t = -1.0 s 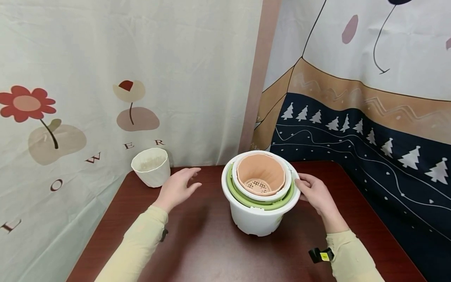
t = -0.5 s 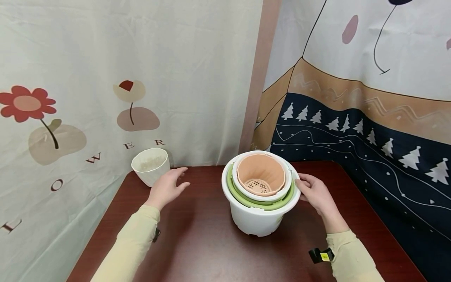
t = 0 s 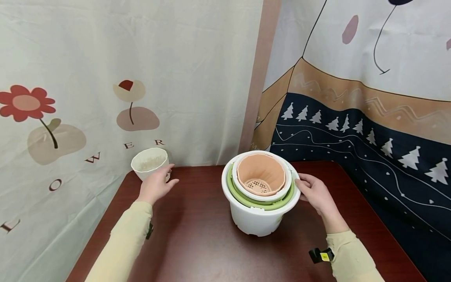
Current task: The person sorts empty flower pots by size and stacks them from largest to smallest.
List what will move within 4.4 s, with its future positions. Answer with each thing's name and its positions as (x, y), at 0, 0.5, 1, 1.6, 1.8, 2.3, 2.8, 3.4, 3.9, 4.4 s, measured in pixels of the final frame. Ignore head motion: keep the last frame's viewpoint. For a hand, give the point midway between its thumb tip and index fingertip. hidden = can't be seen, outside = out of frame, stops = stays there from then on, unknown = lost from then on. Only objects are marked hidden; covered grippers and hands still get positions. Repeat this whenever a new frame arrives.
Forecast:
small cream flower pot: (151, 168) (151, 168) (151, 168) (151, 168) (151, 167) (150, 169) (150, 171) (155, 176) (163, 176) (173, 172)
left hand: (169, 173) (159, 166) (158, 168) (156, 171) (153, 173) (151, 176) (151, 179) (153, 181) (158, 178) (167, 176)

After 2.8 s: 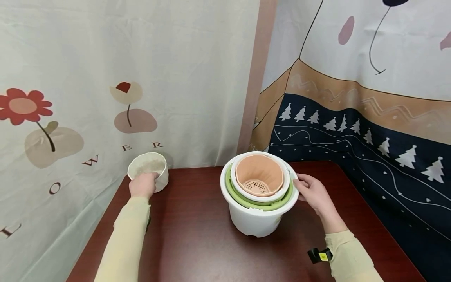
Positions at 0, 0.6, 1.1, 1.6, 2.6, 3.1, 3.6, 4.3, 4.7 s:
small cream flower pot: (149, 172) (154, 177) (162, 177) (172, 174) (187, 161) (194, 147) (209, 139) (235, 136) (248, 144)
left hand: (149, 180) (151, 182) (157, 180) (165, 178) (181, 168) (184, 157) (195, 151) (222, 152) (237, 158)

